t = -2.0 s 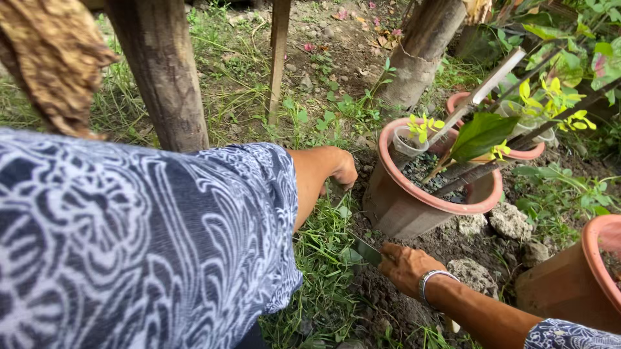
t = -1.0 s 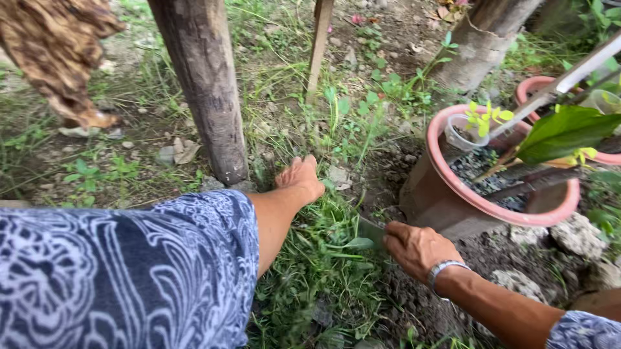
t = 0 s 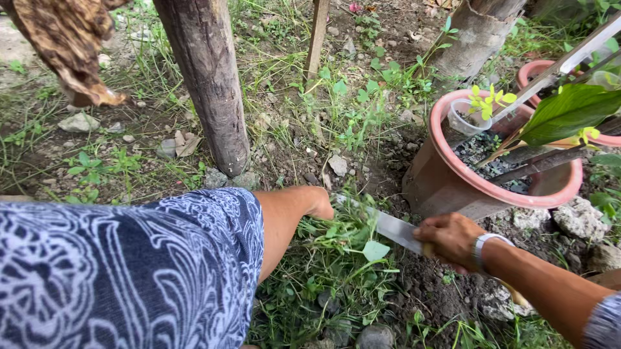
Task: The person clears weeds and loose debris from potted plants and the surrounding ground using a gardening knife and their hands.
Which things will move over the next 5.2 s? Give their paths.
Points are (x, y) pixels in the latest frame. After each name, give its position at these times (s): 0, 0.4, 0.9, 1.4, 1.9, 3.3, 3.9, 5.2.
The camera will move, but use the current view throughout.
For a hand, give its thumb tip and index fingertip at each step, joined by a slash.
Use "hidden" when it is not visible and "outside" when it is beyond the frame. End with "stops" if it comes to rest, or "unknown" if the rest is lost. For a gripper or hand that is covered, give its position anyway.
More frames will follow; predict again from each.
large knife with yellowish handle: (415, 241) (400, 232) (386, 229) (379, 215) (371, 225) (433, 257) (431, 247) (401, 247)
bunch of pulled green weeds: (335, 242) (324, 239) (329, 238) (334, 248) (324, 246) (349, 264) (368, 260) (330, 252)
left hand: (324, 215)/(314, 209) (296, 197)/(275, 168) (310, 211)/(299, 189) (328, 211)/(317, 202) (301, 211)/(288, 187) (344, 237)/(340, 224) (374, 250)/(385, 234) (316, 199)/(320, 177)
right hand: (415, 230)/(422, 250) (401, 222)/(403, 237) (385, 221)/(390, 225) (376, 211)/(382, 224) (375, 220)/(383, 234) (432, 249)/(439, 257) (435, 244)/(439, 261) (411, 262)/(396, 239)

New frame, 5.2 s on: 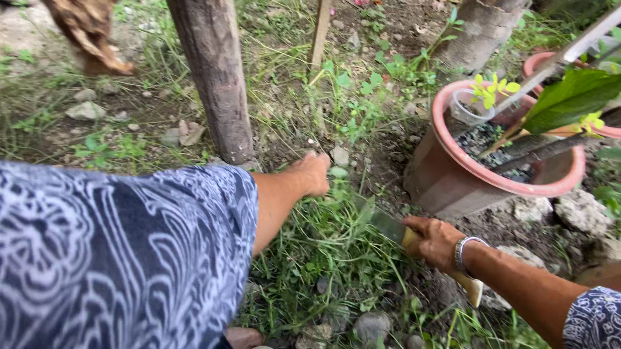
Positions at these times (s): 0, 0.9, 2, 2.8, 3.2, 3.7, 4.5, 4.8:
large knife with yellowish handle: (402, 234) (365, 177) (408, 238) (431, 239) (426, 237) (424, 226) (427, 241) (430, 213)
bunch of pulled green weeds: (332, 237) (320, 221) (345, 240) stops
left hand: (319, 185)/(323, 165) (305, 189)/(302, 184) (341, 216)/(350, 197) (348, 184)/(342, 172) (351, 200)/(347, 191) (346, 198)/(343, 194) (334, 203)/(332, 203) (344, 192)/(334, 186)
right hand: (411, 248)/(397, 226) (366, 179)/(365, 169) (417, 244)/(416, 229) (436, 238)/(436, 252) (428, 238)/(429, 250) (430, 230)/(435, 223) (434, 242)/(430, 242) (439, 214)/(436, 214)

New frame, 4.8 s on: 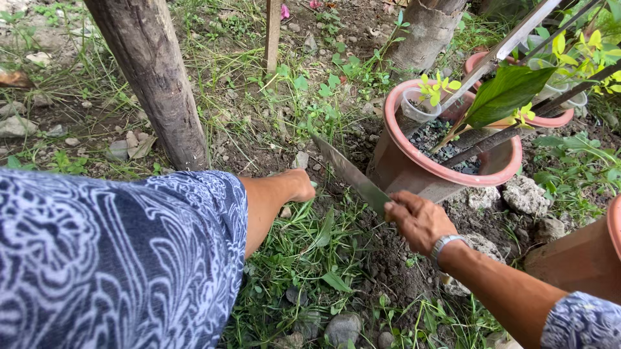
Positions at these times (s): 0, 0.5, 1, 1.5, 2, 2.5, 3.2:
large knife with yellowish handle: (384, 206) (385, 232) (372, 225) (370, 231) (372, 216) (373, 204) (372, 196)
left hand: (304, 192)/(295, 187) (299, 200)/(298, 192) (296, 177)/(292, 172) (301, 176)/(300, 166) (305, 182)/(299, 172) (298, 188)/(291, 178) (305, 193)/(298, 183)
right hand: (392, 206)/(390, 206) (390, 230)/(384, 229) (378, 220)/(371, 226) (392, 248)/(394, 241) (382, 221)/(385, 219) (383, 206)/(389, 199) (383, 196)/(383, 198)

